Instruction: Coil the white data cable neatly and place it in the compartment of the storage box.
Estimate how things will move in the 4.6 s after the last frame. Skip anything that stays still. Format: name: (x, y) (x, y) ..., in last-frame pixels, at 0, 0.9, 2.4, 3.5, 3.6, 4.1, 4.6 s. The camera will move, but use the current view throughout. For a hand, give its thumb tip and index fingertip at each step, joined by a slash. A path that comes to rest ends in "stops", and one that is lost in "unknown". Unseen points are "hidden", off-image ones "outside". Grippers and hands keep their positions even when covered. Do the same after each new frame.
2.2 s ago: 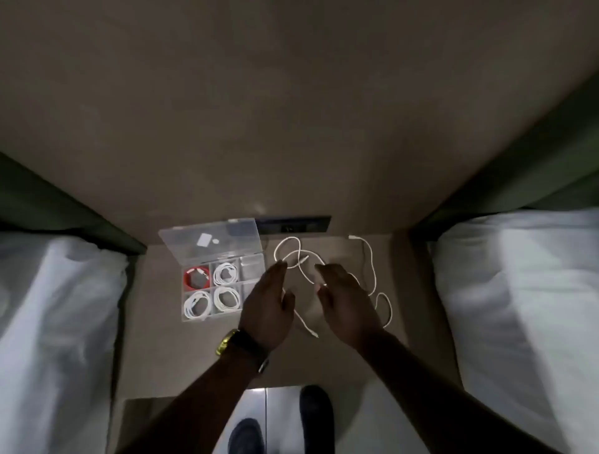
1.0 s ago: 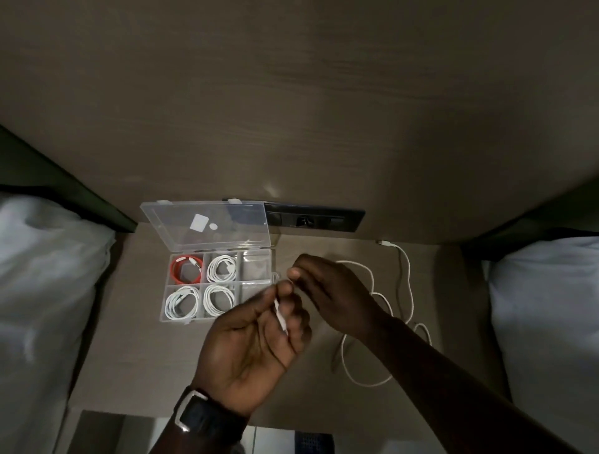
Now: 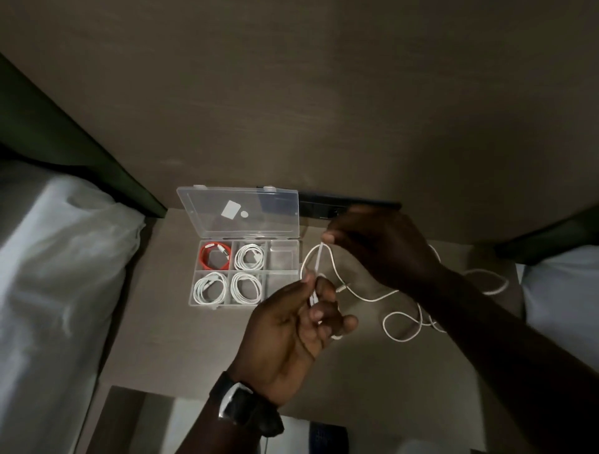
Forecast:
white data cable: (316, 276) (309, 293) (253, 281) (262, 316) (262, 316) (272, 316) (259, 323)
left hand: (314, 275)/(331, 294) (305, 269)/(332, 301) (267, 289)/(279, 287) (241, 288)/(262, 278) (240, 285)/(263, 276) (258, 295)/(280, 283) (266, 308)/(279, 292)
right hand: (324, 232)/(326, 238) (314, 255)/(316, 249) (295, 327)/(282, 323) (283, 338)/(282, 329) (295, 332)/(278, 331) (285, 306)/(298, 292) (276, 349)/(268, 333)

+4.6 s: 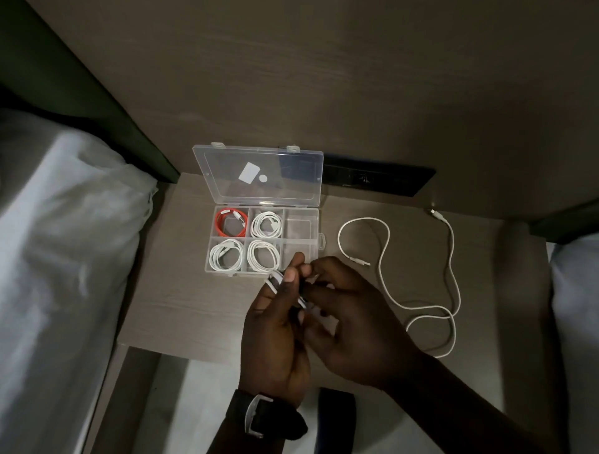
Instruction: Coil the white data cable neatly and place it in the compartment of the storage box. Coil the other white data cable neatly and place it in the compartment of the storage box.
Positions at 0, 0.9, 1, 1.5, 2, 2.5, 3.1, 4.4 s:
white data cable: (285, 287) (297, 251) (296, 255) (296, 261) (299, 259) (298, 258) (300, 273) (305, 275)
white data cable: (416, 307) (416, 307) (416, 307) (416, 307) (416, 307) (416, 307) (416, 307) (345, 315)
left hand: (294, 273)/(306, 257) (285, 262)/(279, 236) (286, 265)/(285, 238) (300, 274)/(292, 252) (302, 270)/(294, 256) (301, 262)/(298, 259) (286, 273)/(293, 260) (320, 265)/(336, 257)
right hand: (304, 315)/(295, 298) (305, 245)/(316, 258) (302, 249)/(314, 262) (301, 256)/(311, 253) (314, 273)/(312, 265) (310, 270)/(311, 261) (326, 275)/(319, 275) (338, 334)/(338, 334)

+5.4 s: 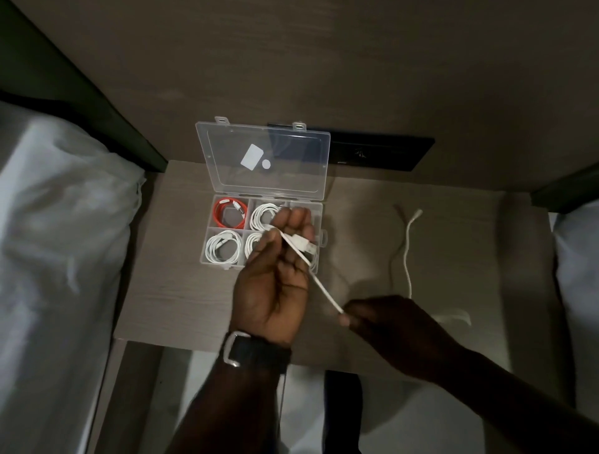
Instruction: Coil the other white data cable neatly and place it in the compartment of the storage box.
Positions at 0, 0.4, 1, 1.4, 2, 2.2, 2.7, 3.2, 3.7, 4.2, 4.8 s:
white data cable: (318, 283) (364, 285) (309, 255) (345, 294) (310, 250) (299, 242) (312, 237) (301, 263) (331, 276) (337, 292) (344, 274)
left hand: (285, 233)/(298, 211) (360, 278)/(381, 273) (299, 232)/(312, 224) (346, 276)/(368, 288) (291, 220)/(297, 207) (280, 219)/(283, 201) (323, 252)/(330, 247) (279, 235)/(290, 233) (343, 271)/(355, 293) (344, 301)/(358, 305) (331, 261)/(332, 257)
right hand: (342, 317)/(358, 331) (365, 236)/(360, 238) (331, 331)/(326, 329) (368, 246)/(353, 239) (335, 294)/(339, 293) (347, 311)/(337, 308) (390, 282)/(376, 286) (332, 274)/(332, 281) (354, 277)/(350, 274) (352, 265)/(349, 274) (347, 239)/(350, 249)

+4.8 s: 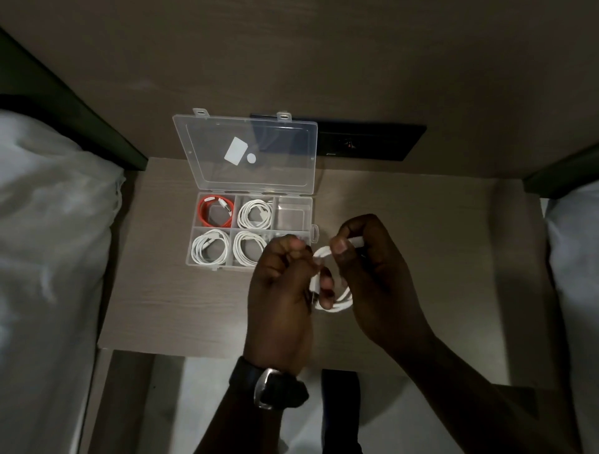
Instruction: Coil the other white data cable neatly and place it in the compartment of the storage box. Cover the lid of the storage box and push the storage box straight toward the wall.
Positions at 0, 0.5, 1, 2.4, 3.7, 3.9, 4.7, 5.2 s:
white data cable: (332, 278) (324, 277) (302, 272) (288, 205) (292, 216) (289, 218) (255, 223) (255, 223)
clear plastic storage box with hinged lid: (253, 229) (253, 229) (253, 229) (253, 229) (253, 229) (253, 229) (223, 239) (240, 241)
left hand: (321, 260)/(321, 256) (315, 264)/(330, 259) (298, 280)/(298, 262) (275, 193)/(282, 203) (283, 219)/(285, 205) (281, 225)/(273, 207) (157, 228)/(152, 218) (197, 278)/(185, 239)
right hand: (336, 237)/(339, 248) (336, 233)/(329, 237) (273, 277)/(275, 252) (291, 192)/(289, 198) (290, 224)/(299, 218) (298, 223)/(301, 210) (290, 244)/(305, 245) (277, 289)/(299, 270)

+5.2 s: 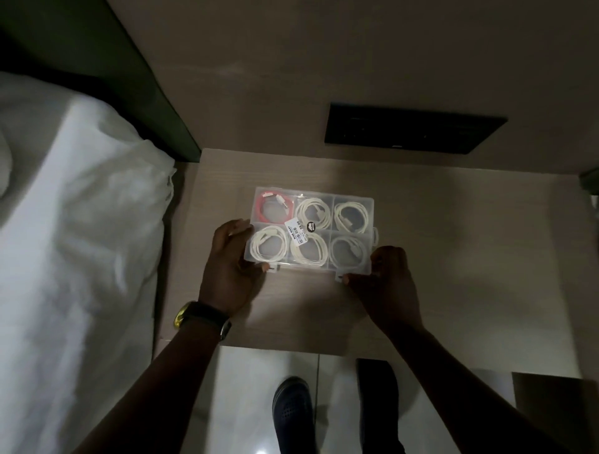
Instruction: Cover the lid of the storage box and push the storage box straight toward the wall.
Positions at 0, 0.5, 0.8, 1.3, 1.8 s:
clear plastic storage box with hinged lid: (311, 231) (312, 229) (312, 223) (318, 214) (328, 186)
left hand: (263, 268)/(252, 229) (274, 266)/(263, 229) (280, 261)/(262, 228) (258, 231)/(260, 218) (270, 198)/(269, 191)
right hand: (344, 280)/(369, 261) (338, 280)/(353, 244) (342, 267)/(354, 236) (376, 243)/(378, 230) (384, 217)/(383, 204)

